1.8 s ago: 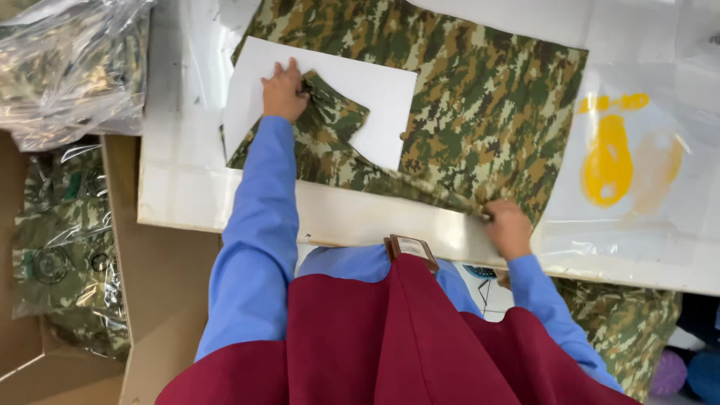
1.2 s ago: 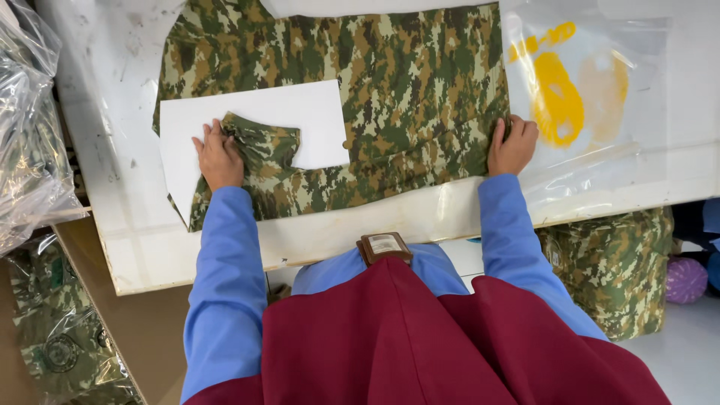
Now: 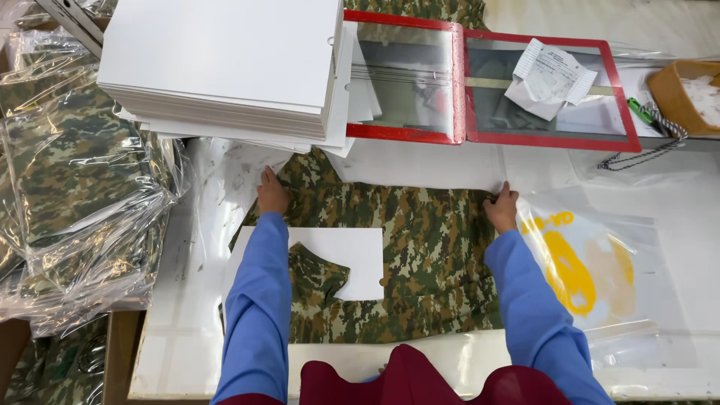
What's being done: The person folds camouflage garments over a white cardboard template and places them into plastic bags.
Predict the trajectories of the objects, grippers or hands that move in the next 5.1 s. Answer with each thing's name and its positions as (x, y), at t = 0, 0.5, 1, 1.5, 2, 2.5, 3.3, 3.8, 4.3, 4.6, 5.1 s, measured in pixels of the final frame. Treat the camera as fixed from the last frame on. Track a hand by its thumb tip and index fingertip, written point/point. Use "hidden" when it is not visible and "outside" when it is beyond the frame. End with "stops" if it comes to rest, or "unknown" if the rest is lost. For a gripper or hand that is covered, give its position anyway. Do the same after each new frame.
camouflage shirt: (391, 253) (388, 284) (391, 293) (446, 306) (442, 303) (435, 292) (435, 296) (436, 292) stops
white cardboard template: (321, 256) (321, 256) (359, 300) (417, 309) (415, 308) (409, 302) (421, 300) stops
left hand: (292, 188)/(267, 162) (260, 292)/(263, 290) (269, 304)/(262, 308) (296, 255)/(292, 230) (299, 257)/(309, 242) (312, 287)/(303, 271) (323, 298)/(317, 294) (312, 292)/(310, 293) (321, 288)/(307, 290) (322, 290)/(312, 295) (325, 290)/(315, 294)
right hand: (485, 200)/(508, 179) (520, 279)/(516, 272) (506, 271)/(517, 268) (501, 277)/(520, 261) (493, 279)/(500, 267) (420, 263)/(426, 250) (332, 329)/(334, 300) (313, 317)/(319, 315) (337, 317)/(328, 303) (502, 113)/(500, 96) (536, 86)/(532, 89)

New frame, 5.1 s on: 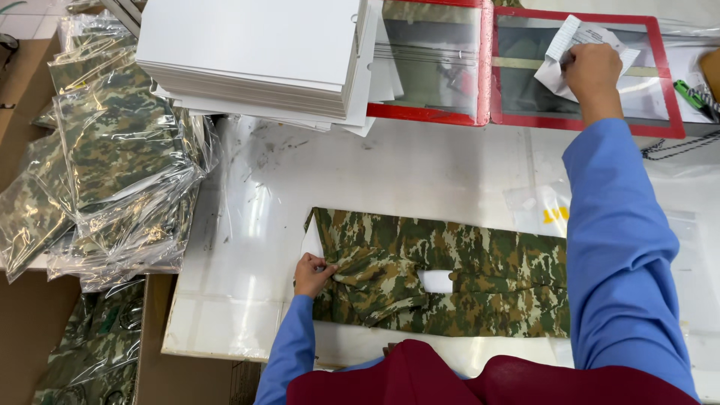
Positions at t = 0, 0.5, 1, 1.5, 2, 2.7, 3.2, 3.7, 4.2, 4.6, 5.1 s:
camouflage shirt: (456, 276) (456, 276) (453, 279) (458, 277) (469, 276) (461, 272) (458, 271) (433, 280) (437, 290) (454, 297) (404, 276)
left hand: (340, 269)/(331, 273) (340, 269)/(330, 272) (332, 271)/(321, 278) (328, 278)/(321, 283) (331, 275)/(326, 277) (329, 272)/(320, 277) (325, 269)/(319, 274) (318, 269)/(313, 254) (394, 294)/(386, 268) (442, 342)/(429, 305) (399, 337)/(370, 315)
right hand: (571, 64)/(566, 67) (600, 19)/(596, 26) (395, 231)/(390, 234) (312, 278)/(310, 277) (326, 271)/(320, 272) (330, 274)/(334, 276) (335, 277)/(318, 270) (584, 292)/(628, 300) (587, 317)/(583, 314) (567, 305)/(579, 305) (408, 335)/(400, 303)

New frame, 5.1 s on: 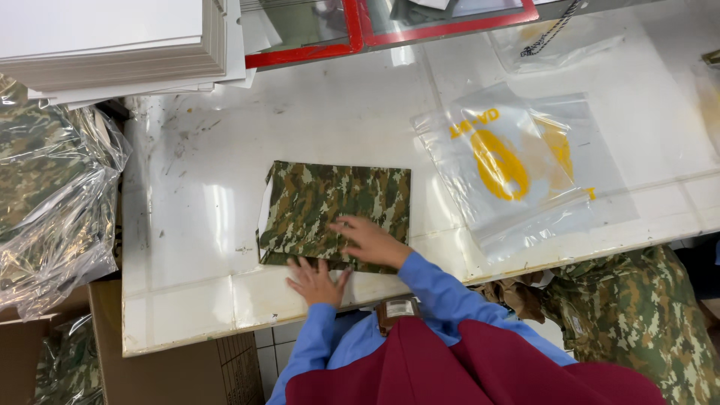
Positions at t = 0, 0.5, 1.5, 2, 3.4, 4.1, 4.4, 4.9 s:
camouflage shirt: (335, 211) (323, 205) (339, 152) (329, 175) (324, 196) (309, 194) stops
white cardboard template: (266, 208) (264, 186) (341, 228) (348, 248) (350, 264) (339, 268) stops
clear plastic bag with yellow emblem: (499, 166) (499, 166) (499, 166) (499, 166) (499, 166) (485, 165) (490, 160) (392, 164)
left hand: (350, 272)/(321, 262) (306, 254)/(296, 236) (302, 206)/(290, 196) (319, 252)/(314, 256) (305, 290)/(301, 296) (347, 267)/(342, 245) (331, 264)/(325, 244) (362, 236)/(358, 214)
right hand: (343, 257)/(331, 232) (383, 244)/(397, 215) (365, 201)/(384, 171) (387, 213)/(398, 210) (399, 264)/(405, 259) (454, 187)/(468, 175) (481, 172)/(480, 174) (383, 179)/(388, 184)

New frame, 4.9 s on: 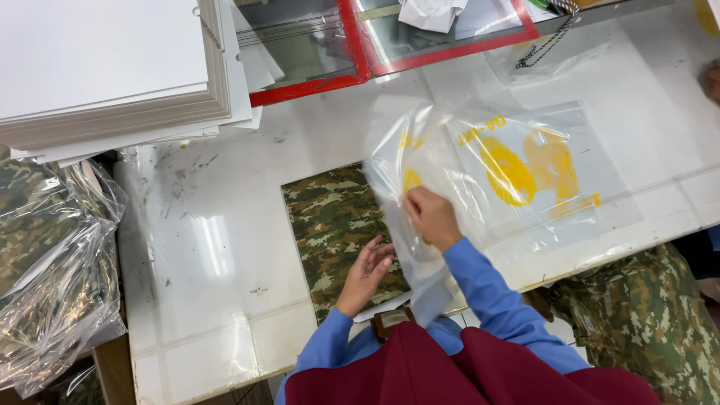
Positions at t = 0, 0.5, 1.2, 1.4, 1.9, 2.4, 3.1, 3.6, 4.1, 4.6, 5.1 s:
clear plastic bag with yellow emblem: (416, 191) (364, 232) (310, 250) (305, 248) (310, 222) (319, 247) (339, 248) (358, 201) (339, 225) (327, 194) (328, 185)
clear plastic bag with yellow emblem: (425, 202) (399, 246) (523, 160) (503, 167) stops
left hand: (391, 266)/(382, 241) (376, 267)/(367, 267) (263, 260)/(264, 244) (255, 256)/(256, 236) (292, 229)/(303, 217) (353, 275)/(365, 264) (365, 293)/(366, 291) (369, 286)/(321, 277) (298, 299)/(318, 280) (276, 265)/(250, 243) (272, 238)/(244, 219)
right hand: (404, 205)/(410, 210) (377, 283)/(376, 270) (503, 182)/(485, 184) (457, 221)/(465, 192) (362, 246)/(349, 242) (356, 287)/(365, 286) (413, 212)/(410, 214) (365, 269)/(356, 269) (411, 240)/(405, 244) (409, 209)/(412, 196) (414, 197)/(403, 178)

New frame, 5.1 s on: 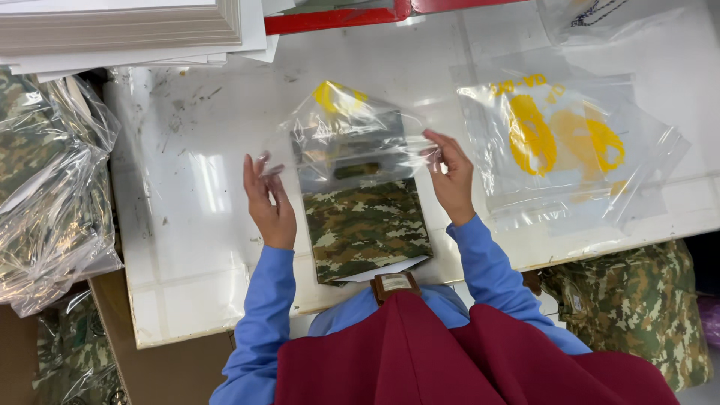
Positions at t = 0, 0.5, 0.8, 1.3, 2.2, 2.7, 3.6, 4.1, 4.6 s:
clear plastic bag with yellow emblem: (343, 135) (372, 192) (368, 181) (357, 143) (353, 157) (318, 81) (327, 76) stops
clear plastic bag with yellow emblem: (531, 137) (531, 137) (531, 137) (531, 137) (531, 137) (531, 137) (542, 132) (588, 149) (598, 143)
pile of clear printed plastic bags: (583, 142) (583, 142) (583, 142) (583, 142) (583, 142) (583, 142) (594, 135) (618, 151) (628, 146)
left hand: (275, 187)/(246, 163) (314, 255)/(319, 236) (315, 268)/(287, 236) (293, 203)/(270, 179) (327, 253)/(313, 223) (257, 127)/(227, 97) (291, 150)/(275, 127) stops
right hand: (435, 159)/(427, 137) (427, 229)/(423, 215) (440, 219)/(432, 205) (445, 164)/(452, 141) (435, 205)/(439, 190) (399, 78)/(404, 49) (418, 141)/(448, 100) (561, 155)/(576, 122) (564, 158)/(582, 123)

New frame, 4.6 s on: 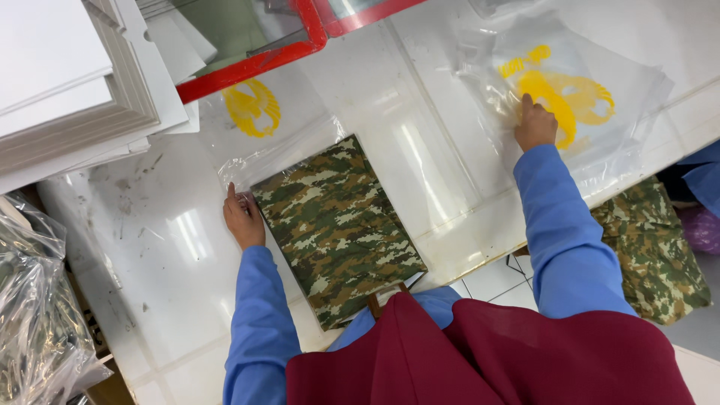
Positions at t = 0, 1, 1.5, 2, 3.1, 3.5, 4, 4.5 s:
camouflage shirt: (338, 228) (338, 228) (338, 228) (338, 228) (338, 228) (338, 228) (334, 242) (286, 248)
white cardboard template: (412, 280) (412, 280) (412, 280) (412, 280) (412, 280) (412, 280) (378, 282) (336, 285)
clear plastic bag with yellow emblem: (259, 115) (264, 138) (259, 139) (277, 137) (299, 184) (299, 184) (323, 223) (293, 249)
clear plastic bag with yellow emblem: (546, 107) (527, 123) (527, 123) (527, 123) (528, 126) (524, 121) stops
pile of clear printed plastic bags: (574, 104) (551, 121) (551, 121) (551, 121) (555, 118) (549, 111) (538, 110) (538, 110)
left hand: (247, 200)/(228, 181) (283, 240)/(266, 209) (332, 158)/(335, 134) (359, 176)/(364, 167) (296, 279)/(259, 272) (276, 264)/(272, 261) (313, 304)/(305, 300) (300, 338)/(295, 340)
right hand: (518, 129)/(525, 91) (353, 146)/(342, 138) (360, 159)/(362, 124) (354, 165)/(352, 135) (493, 137)/(538, 110) (473, 146)/(506, 125) (392, 241)/(398, 220) (380, 243)/(376, 237)

